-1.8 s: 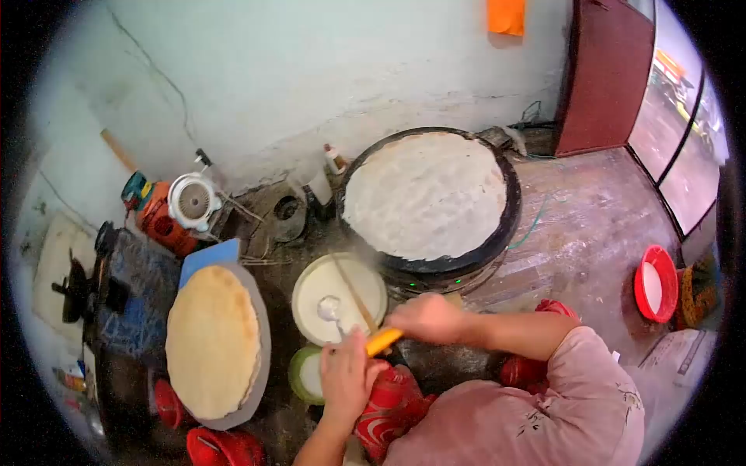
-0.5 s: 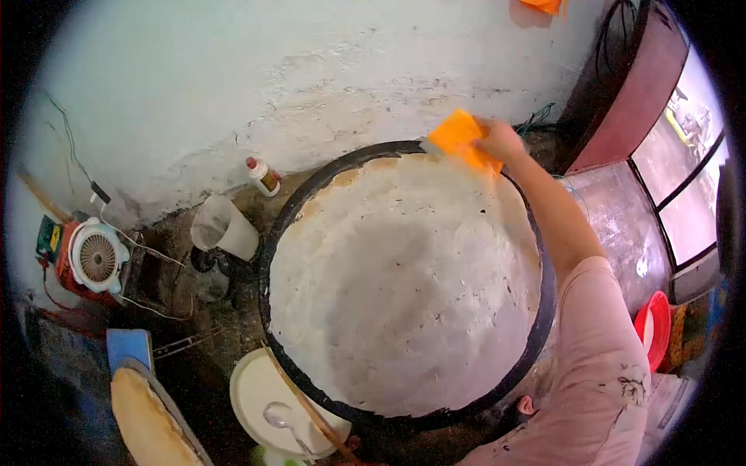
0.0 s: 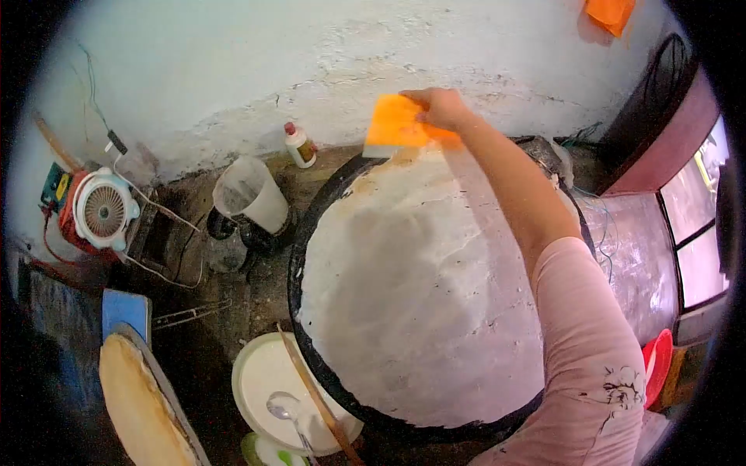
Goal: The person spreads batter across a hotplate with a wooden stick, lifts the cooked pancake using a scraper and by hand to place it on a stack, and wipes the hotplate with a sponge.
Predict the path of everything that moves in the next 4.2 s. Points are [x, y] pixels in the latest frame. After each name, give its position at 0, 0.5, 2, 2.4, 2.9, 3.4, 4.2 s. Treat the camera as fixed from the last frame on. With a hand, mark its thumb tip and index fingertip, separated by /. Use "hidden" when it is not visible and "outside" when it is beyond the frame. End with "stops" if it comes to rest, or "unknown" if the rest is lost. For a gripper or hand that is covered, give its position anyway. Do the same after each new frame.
orange scraper with metal blade: hidden hidden outside outside [407, 465] [395, 447] [440, 419]
large thin pancake: [429, 287] [429, 287] [429, 287] [429, 287] [429, 287] [456, 277] [491, 293]

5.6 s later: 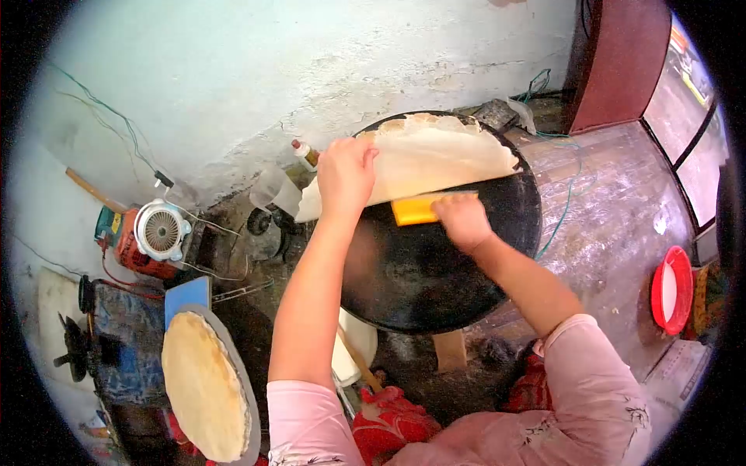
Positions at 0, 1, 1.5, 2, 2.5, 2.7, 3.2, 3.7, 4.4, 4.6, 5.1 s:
orange scraper with metal blade: [422, 209] [517, 303] [205, 399] [70, 371] outside [218, 460] [261, 408] [181, 412] [198, 443] stops
large thin pancake: [420, 157] [398, 240] [252, 324] [167, 286] [171, 426] [196, 409] stops
round gray tray with pancake stack: [211, 386] [211, 386] [211, 386] [211, 386] [211, 386] [211, 386] [211, 386] [211, 386] [220, 392] [218, 394] [227, 411]
left hand: [375, 154]/[370, 152] [325, 292]/[324, 289] [160, 355]/[156, 348] [113, 314]/[115, 313] outside/[197, 464] [222, 458]/[217, 454] [211, 456]/[205, 449] [223, 440]/[209, 435] [252, 399]/[250, 390] [253, 406]/[248, 399] [283, 460]/[278, 451]
right hand: [444, 217]/[441, 211] [548, 265]/[541, 244] [294, 177]/[291, 101] [82, 197]/[84, 182] [215, 406]/[199, 408] [240, 394]/[223, 387] [293, 342]/[304, 343] [212, 377]/[212, 362] [382, 397]/[383, 394] [401, 398]/[400, 396] [389, 382]/[389, 379]

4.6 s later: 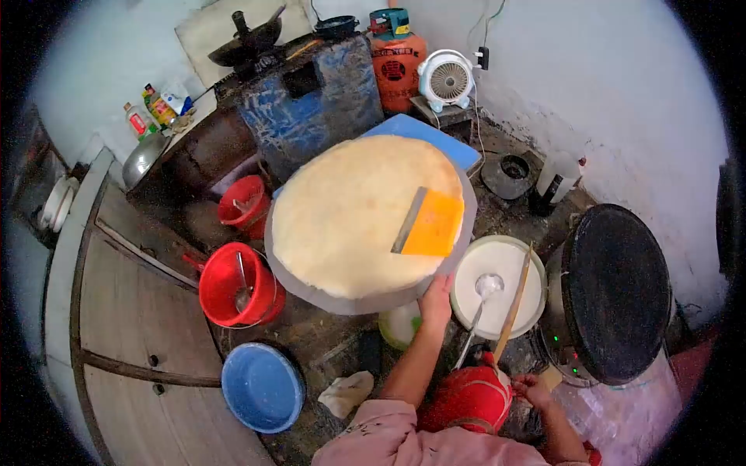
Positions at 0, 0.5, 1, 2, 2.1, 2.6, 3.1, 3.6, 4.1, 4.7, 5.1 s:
round gray tray with pancake stack: [369, 225] [366, 246] [371, 223] stops
flat wooden spreading stick: [515, 304] [515, 304] [554, 284] [505, 291] [481, 294] [455, 298] [447, 307] [444, 307] [445, 311] [462, 299] [486, 295]
green plastic brush: [416, 325] [416, 325] [416, 325] [409, 346] [420, 342] [403, 329] [409, 330] [414, 335] [422, 335] [409, 329] [409, 331]
left hand: [436, 277]/[430, 266] [376, 339]/[376, 326] [340, 306]/[349, 301] [405, 364]/[402, 364] [407, 367]/[404, 369] [399, 357]/[396, 360] [404, 357]/[402, 358] [411, 364]/[410, 369] [413, 363]/[411, 364] [397, 356]/[390, 357] [403, 357]/[401, 360]
right hand: [516, 383]/[514, 381] [509, 365]/[509, 363] [497, 354]/[496, 356] [495, 352]/[498, 348] [489, 345]/[487, 341] [485, 345]/[485, 339] [485, 348]/[479, 337] [481, 348]/[473, 342] [477, 350]/[478, 341] [498, 343]/[494, 339] [506, 348]/[497, 337]

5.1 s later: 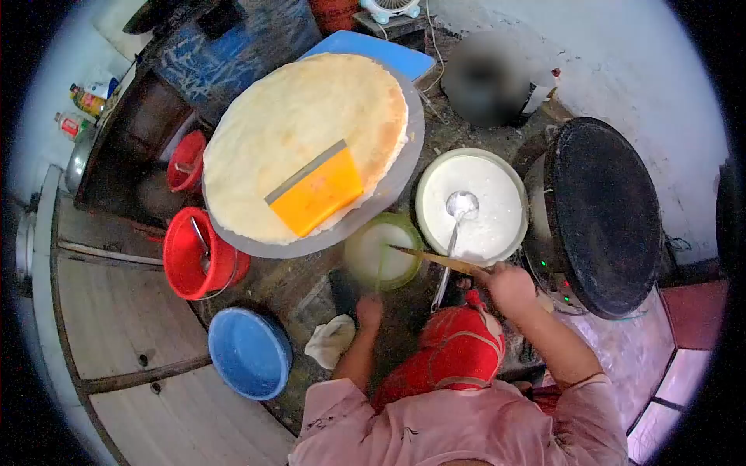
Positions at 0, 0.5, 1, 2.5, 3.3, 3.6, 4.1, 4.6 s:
flat wooden spreading stick: [438, 260] [524, 262] [577, 269] [586, 269] [583, 270] [584, 271] [586, 275] [578, 276]
metal ladle: [452, 242] [456, 246] [472, 244] [463, 234] [467, 235] [486, 237] [469, 232] [487, 238]
green plastic brush: [380, 266] [393, 305] stops
left hand: [378, 294]/[377, 298] [451, 272]/[455, 280] [454, 263]/[446, 263] [448, 251]/[441, 250] [447, 253]/[442, 250] [465, 261]/[459, 256] [449, 268]/[443, 269] [463, 266]/[453, 268]
right hand: [489, 283]/[476, 270] [565, 329]/[562, 313] [593, 347]/[596, 332] [598, 358]/[603, 339] [594, 359]/[599, 340] [591, 356]/[598, 339] [591, 359]/[599, 340] [585, 360]/[592, 340]

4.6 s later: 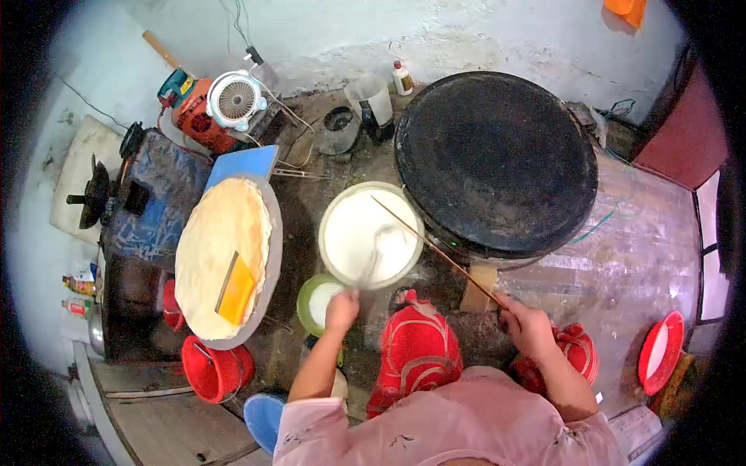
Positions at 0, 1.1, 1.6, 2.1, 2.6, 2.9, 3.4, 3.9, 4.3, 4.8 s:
flat wooden spreading stick: [438, 250] [434, 242] [432, 244] [435, 229] [455, 216] [490, 209] [503, 173] [469, 161] [473, 163] [452, 164]
metal ladle: [372, 259] [364, 252] [371, 261] [345, 260] [300, 218] [316, 170] [393, 120] [410, 154] [416, 153] [399, 88]
left hand: [355, 292]/[353, 297] [355, 290]/[350, 289] [365, 296]/[366, 303] [326, 299]/[343, 301] [288, 277]/[301, 265] [301, 224]/[313, 217] [398, 159]/[399, 148] [427, 188]/[411, 178] [426, 185]/[413, 172] [391, 122]/[404, 113]
right hand: [509, 318]/[500, 297] [505, 314]/[500, 294] [504, 315]/[498, 294] [505, 302]/[498, 287] [511, 306]/[513, 291] [543, 288]/[544, 269] [548, 233]/[549, 212] [513, 205]/[508, 185] [515, 204]/[511, 187] [506, 204]/[491, 185]

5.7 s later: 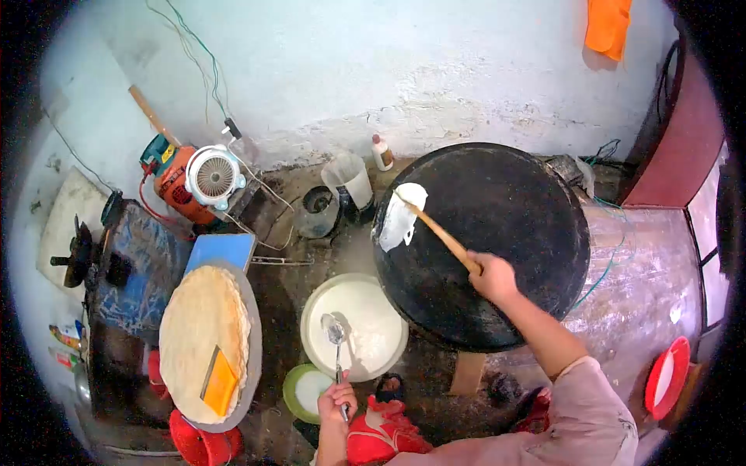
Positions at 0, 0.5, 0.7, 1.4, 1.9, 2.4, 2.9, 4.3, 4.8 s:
flat wooden spreading stick: [438, 231] [433, 208] [434, 224] [453, 214] [492, 194] [480, 185] [529, 199] [541, 203] [518, 212]
right hand: [478, 271]/[472, 253] [474, 254]/[467, 238] [472, 260]/[466, 246] [491, 254]/[486, 236] [504, 245]/[507, 226] [499, 239]/[504, 217] [532, 252]/[540, 228] [555, 228]/[550, 222] [541, 242]/[537, 234]

